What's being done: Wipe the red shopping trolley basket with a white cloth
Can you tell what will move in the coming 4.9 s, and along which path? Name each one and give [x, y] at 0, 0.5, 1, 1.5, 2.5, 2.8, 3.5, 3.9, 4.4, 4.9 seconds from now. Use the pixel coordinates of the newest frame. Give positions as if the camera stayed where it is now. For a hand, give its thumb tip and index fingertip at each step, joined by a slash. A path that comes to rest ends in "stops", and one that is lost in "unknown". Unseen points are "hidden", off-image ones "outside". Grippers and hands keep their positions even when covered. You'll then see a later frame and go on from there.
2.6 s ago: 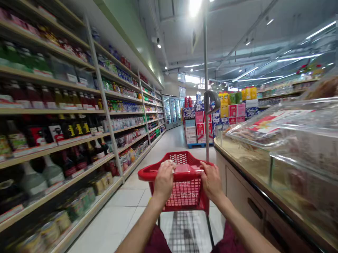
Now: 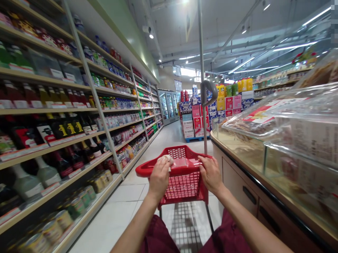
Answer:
white cloth: [167, 160] [158, 161] [149, 162] [146, 162] [158, 161] [158, 161] [173, 158] [174, 165] [190, 160] [189, 160]
left hand: [167, 170]/[171, 162] [160, 169]/[165, 161] [152, 170]/[155, 162] [151, 170]/[153, 162] [161, 170]/[165, 162] [161, 169]/[164, 161] [176, 167]/[180, 159] [172, 177]/[168, 161] [172, 173]/[167, 161] [169, 173]/[165, 162]
right hand: [201, 165]/[197, 158] [202, 165]/[198, 157] [202, 164]/[198, 157] [202, 165]/[198, 157] [201, 165]/[198, 158] [202, 165]/[197, 158] [202, 165]/[198, 157] [171, 171]/[169, 161] [195, 165]/[190, 159] [195, 165]/[189, 161]

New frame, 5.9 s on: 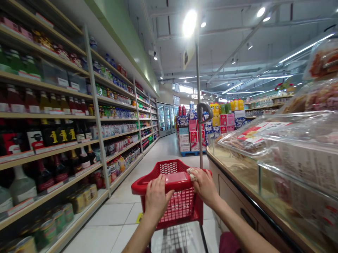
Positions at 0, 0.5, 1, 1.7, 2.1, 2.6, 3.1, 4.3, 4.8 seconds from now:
red shopping trolley: [172, 193] [179, 195] [177, 194] [176, 191] [177, 195] [174, 196] stops
white cloth: [192, 174] [182, 174] [185, 178] [203, 178] [192, 181] [196, 179] [216, 167] [205, 199] [225, 170]
left hand: [171, 189]/[166, 177] [170, 188]/[165, 190] [182, 200]/[176, 186] [189, 193]/[182, 186] [181, 206]/[179, 189] [182, 212]/[180, 190] [181, 211]/[181, 190] [204, 210]/[205, 204] [185, 206]/[188, 192]
right hand: [194, 180]/[189, 172] [185, 184]/[180, 174] [193, 188]/[187, 181] [208, 190]/[202, 183] [197, 189]/[191, 183] [203, 183]/[197, 179] [217, 176]/[212, 171] [213, 214]/[206, 204] [229, 185]/[224, 172]

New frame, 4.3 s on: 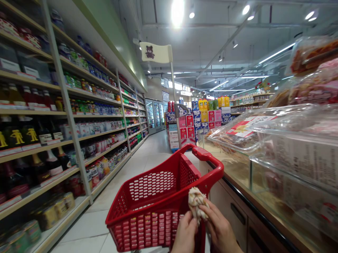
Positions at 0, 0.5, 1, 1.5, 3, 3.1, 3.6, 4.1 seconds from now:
white cloth: [196, 202] [217, 168] [211, 168] [193, 191] [188, 183] [191, 181] [194, 178] [197, 176]
left hand: [195, 216]/[196, 207] [174, 213]/[177, 196] [154, 223]/[155, 201] [153, 226]/[156, 203] [154, 228]/[159, 202] [153, 228]/[159, 202] [157, 227]/[161, 202] [158, 227]/[162, 201]
right hand: [205, 219]/[197, 209] [221, 184]/[216, 170] [221, 186]/[210, 175] [199, 204]/[189, 197] [194, 193]/[186, 187] [198, 187]/[191, 182] [202, 186]/[193, 180] [204, 186]/[196, 180]

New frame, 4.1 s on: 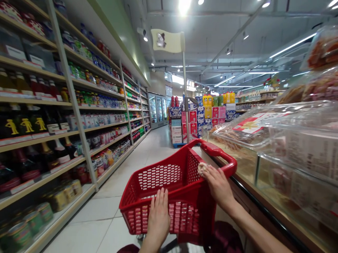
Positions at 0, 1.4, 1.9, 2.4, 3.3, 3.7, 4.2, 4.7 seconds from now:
white cloth: [202, 169] [185, 175] [170, 195] [178, 206] [192, 197] [182, 198] [156, 212] [143, 214]
left hand: [163, 214]/[166, 191] [166, 210]/[166, 189] [168, 199]/[166, 187] [186, 211]/[186, 209] [157, 212]/[157, 190] [149, 213]/[147, 193] [150, 215]/[151, 194] [146, 213]/[150, 209]
right hand: [209, 179]/[201, 173] [193, 184]/[184, 179] [179, 197]/[169, 193] [183, 227]/[177, 209] [195, 205]/[186, 198] [184, 210]/[176, 202] [157, 208]/[151, 205] [146, 235]/[138, 216]

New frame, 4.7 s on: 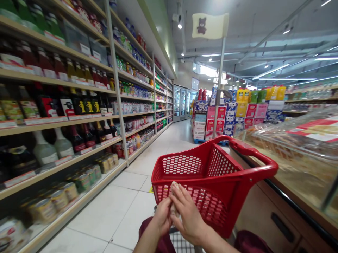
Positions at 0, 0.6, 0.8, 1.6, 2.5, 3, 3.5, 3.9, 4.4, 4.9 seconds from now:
red shopping trolley: [203, 184] [203, 184] [200, 182] [200, 182] [200, 181] [200, 178] [201, 179] [200, 179] stops
white cloth: [174, 195] [160, 196] [170, 177] [176, 183] [188, 192] [203, 179] [217, 187] [229, 188] [229, 172] [235, 169]
left hand: [176, 194]/[179, 192] [147, 194]/[148, 191] [154, 192]/[156, 184] [174, 187]/[176, 186] [172, 189]/[175, 178] [181, 198]/[183, 179] [187, 195]/[187, 177] [185, 197]/[187, 178] stops
right hand: [177, 213]/[170, 195] [158, 208]/[156, 201] [169, 195]/[165, 188] [179, 189]/[173, 185] [187, 202]/[182, 198] [207, 200]/[199, 192] [222, 198]/[214, 190] [239, 197]/[227, 187] [235, 186]/[227, 176] [240, 171]/[234, 167]

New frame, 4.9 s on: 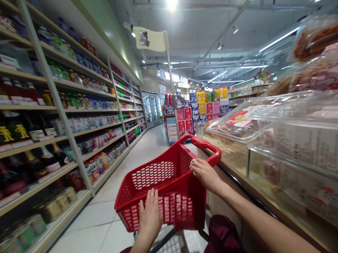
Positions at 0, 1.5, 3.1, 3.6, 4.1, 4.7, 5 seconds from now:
red shopping trolley: [165, 187] [169, 188] [170, 189] [172, 188] [172, 191] [171, 187] [170, 188]
white cloth: [193, 167] [181, 179] [181, 180] [177, 177] [173, 174] [189, 172] [179, 180]
left hand: [154, 214]/[156, 191] [157, 218]/[159, 192] [163, 219]/[164, 193] stops
right hand: [197, 168]/[193, 165] [186, 177]/[180, 171] [187, 177]/[178, 169] unknown

